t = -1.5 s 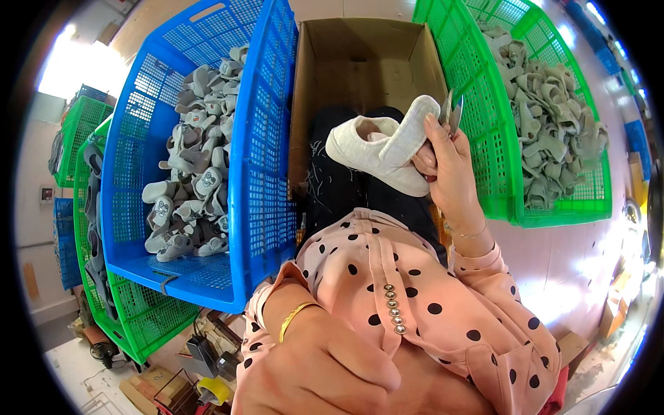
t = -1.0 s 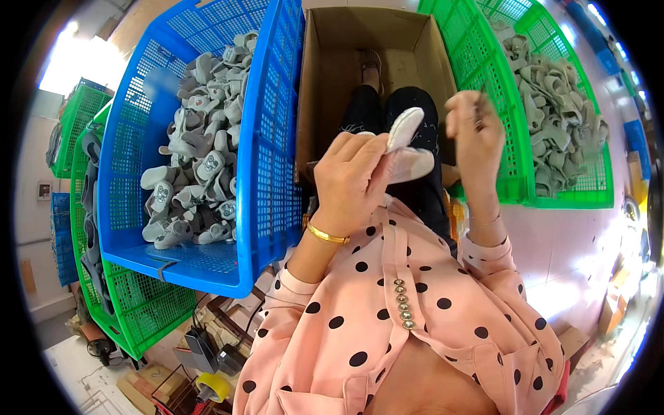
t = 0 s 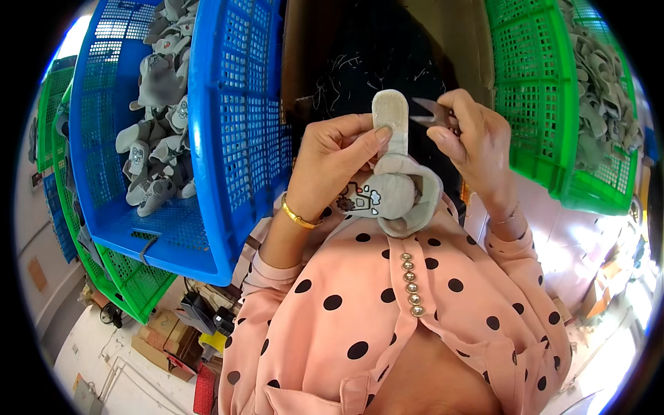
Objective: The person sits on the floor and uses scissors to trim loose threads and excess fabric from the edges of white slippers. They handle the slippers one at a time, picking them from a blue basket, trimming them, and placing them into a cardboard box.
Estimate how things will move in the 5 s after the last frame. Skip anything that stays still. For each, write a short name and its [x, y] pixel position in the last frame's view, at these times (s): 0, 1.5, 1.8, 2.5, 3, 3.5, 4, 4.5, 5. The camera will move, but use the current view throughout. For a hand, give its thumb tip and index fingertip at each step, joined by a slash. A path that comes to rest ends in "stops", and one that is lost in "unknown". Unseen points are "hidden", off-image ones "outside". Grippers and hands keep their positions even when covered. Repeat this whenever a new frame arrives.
white baby shoe with tractor print: [394, 193] [403, 166] [403, 165] [398, 165] [401, 164] [399, 162] [399, 161] [398, 160] [392, 164]
metal thread snips: [436, 115] [429, 102] [436, 95] [424, 110] [421, 115] [401, 129] [395, 126] [394, 126] [418, 122]
left hand: [387, 130]/[392, 126] [397, 122]/[400, 122] [382, 105]/[391, 103] [384, 119]/[390, 120] [377, 132]/[378, 129] [372, 138]/[369, 132] [370, 140]/[367, 135] [370, 140]/[364, 131] [373, 129]/[367, 121]
right hand: [417, 128]/[445, 115] [413, 109]/[417, 110] [411, 104]/[401, 104] [402, 121]/[397, 117] [398, 121]/[407, 114] [402, 143]/[433, 132] [404, 135]/[427, 126] [400, 134]/[425, 125] [403, 134]/[403, 129]

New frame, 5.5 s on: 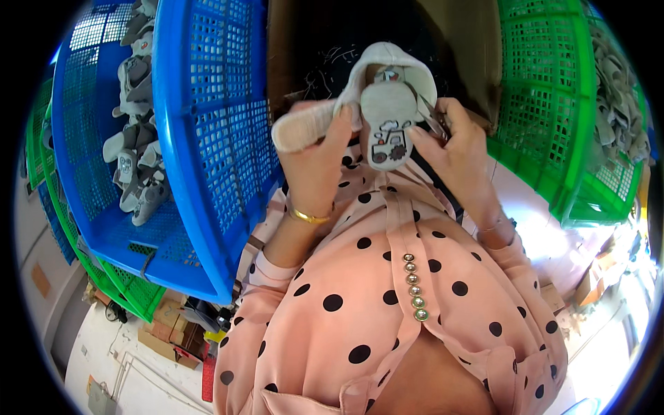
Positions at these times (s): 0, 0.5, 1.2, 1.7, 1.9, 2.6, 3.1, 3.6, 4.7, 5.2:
white baby shoe with tractor print: [388, 108] [417, 96] [391, 203] [387, 210] [387, 209] [391, 208] [392, 203] [390, 206] stops
metal thread snips: [436, 120] [467, 88] [420, 161] [403, 167] [404, 165] [404, 167] [427, 104] [408, 157] [410, 167] [420, 152]
left hand: [348, 112]/[339, 110] [365, 126]/[338, 74] [368, 173]/[375, 171] [367, 175]/[374, 173] [367, 174]/[374, 172] [370, 176]/[376, 171] [368, 174]/[374, 170] [384, 178]/[382, 172] [368, 168]/[375, 169] [364, 169]/[372, 169]
right hand: [410, 128]/[432, 109] [448, 90]/[450, 76] [403, 182]/[428, 160] [395, 177]/[430, 170] [396, 177]/[431, 169] [402, 175]/[429, 167] [418, 127]/[425, 113] [393, 167]/[401, 163] [398, 179]/[429, 172] [408, 170]/[432, 163]

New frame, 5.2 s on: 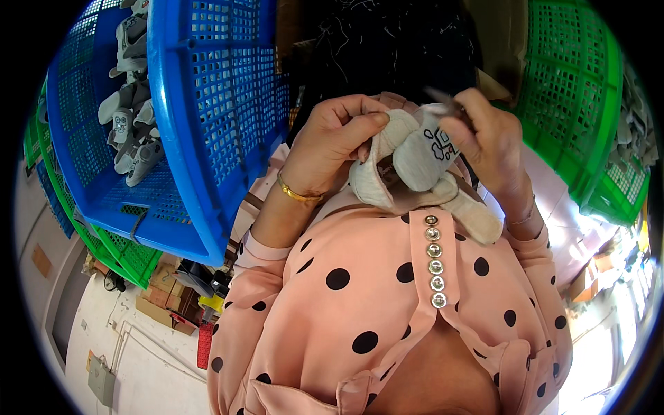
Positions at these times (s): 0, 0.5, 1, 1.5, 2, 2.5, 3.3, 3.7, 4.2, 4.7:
white baby shoe with tractor print: [407, 158] [408, 160] [409, 162] [409, 163] [411, 74] [411, 84] [419, 85] [431, 102] [434, 94] [426, 110]
metal thread snips: [448, 104] [425, 118] [423, 118] [424, 84] [452, 74] [460, 82] [490, 85] [469, 81] [460, 97] [458, 68]
left hand: [384, 116]/[393, 117] [385, 118]/[394, 118] [387, 123]/[396, 123] [393, 123]/[401, 118] [400, 122]/[421, 115] [386, 111]/[379, 84] [379, 63]/[386, 55] [423, 97]/[432, 65] [441, 141]/[432, 118] [419, 80]/[426, 69]
right hand: [435, 121]/[460, 118] [418, 133]/[457, 128] [419, 129]/[452, 128] [440, 91]/[438, 80] [433, 89]/[435, 119] [433, 92]/[428, 109] [459, 88]/[472, 64] [462, 89]/[461, 72] [459, 105]/[460, 86] [461, 77]/[469, 83]

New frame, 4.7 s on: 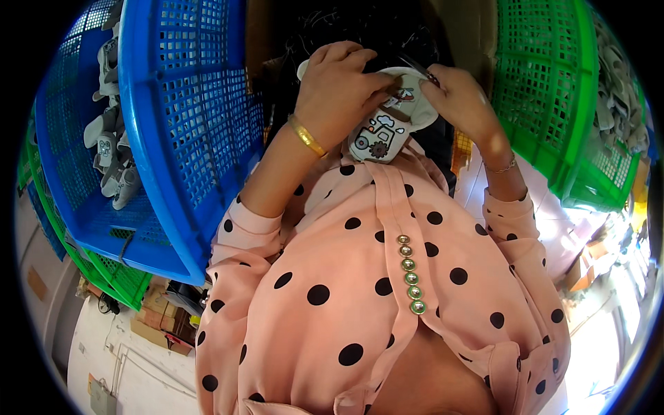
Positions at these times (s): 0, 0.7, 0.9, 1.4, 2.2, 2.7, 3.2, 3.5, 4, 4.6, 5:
white baby shoe with tractor print: [392, 118] [384, 115] [384, 114] [387, 116] [388, 111] [390, 110] [388, 111] [387, 112] [373, 99] [366, 102] [363, 88]
metal thread snips: [423, 73] [418, 65] [418, 67] [415, 65] [411, 66] [411, 66] [409, 67] [405, 67] [400, 56] [392, 100] [427, 73]
left hand: [382, 89]/[388, 78] [384, 85]/[389, 78] [380, 85]/[384, 78] [388, 86]/[389, 77] [390, 82]/[388, 75] [392, 81]/[389, 75] [391, 82]/[390, 74] [389, 84]/[388, 75] [357, 92]/[355, 70] [364, 84]/[367, 103] [342, 65]/[356, 89]
right hand: [426, 82]/[435, 86] [417, 75]/[424, 86] [417, 77]/[424, 86] [411, 75]/[426, 84] [439, 72]/[436, 63] [438, 73]/[436, 68] [445, 79]/[439, 79] [435, 75]/[431, 71] [396, 63]/[409, 64] [382, 113]/[385, 87] [406, 85]/[420, 79]

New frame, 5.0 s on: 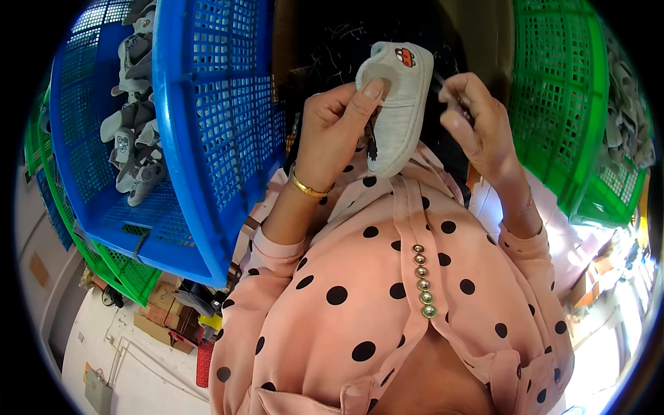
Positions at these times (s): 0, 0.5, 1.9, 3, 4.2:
white baby shoe with tractor print: [396, 108] [400, 103] [459, 65] [420, 84] hidden
metal thread snips: [454, 98] [426, 103] [499, 57] [452, 62] [549, 51]
left hand: [379, 86]/[388, 108] [383, 85]/[395, 104] [309, 92]/[317, 53] [414, 113]/[402, 86] [136, 166]/[147, 162]
right hand: [436, 108]/[447, 102] [424, 119]/[465, 119] [492, 68]/[452, 49] [449, 74]/[416, 69] [565, 56]/[544, 41]

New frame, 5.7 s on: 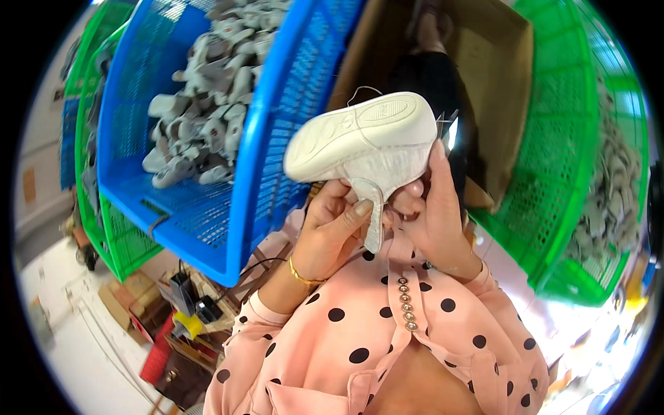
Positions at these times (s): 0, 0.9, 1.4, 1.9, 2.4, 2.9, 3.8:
metal thread snips: [448, 133] [451, 190] [446, 192] [432, 185] [465, 182] [462, 187] [457, 189]
white baby shoe with loose threads: [363, 143] [422, 204] [420, 195] [423, 201] [429, 197] [434, 208] [431, 207]
left hand: [364, 199]/[371, 179] [420, 196]/[427, 179] [424, 169]/[421, 165] [424, 170]/[424, 168] [420, 214]/[433, 179] [415, 194]/[420, 186] [417, 197]/[420, 186]
right hand: [430, 146]/[403, 160] [433, 198]/[427, 208] [444, 197]/[452, 205] [430, 193]/[448, 204] [449, 191]/[456, 179] [443, 195]/[452, 188] [438, 193]/[445, 184]

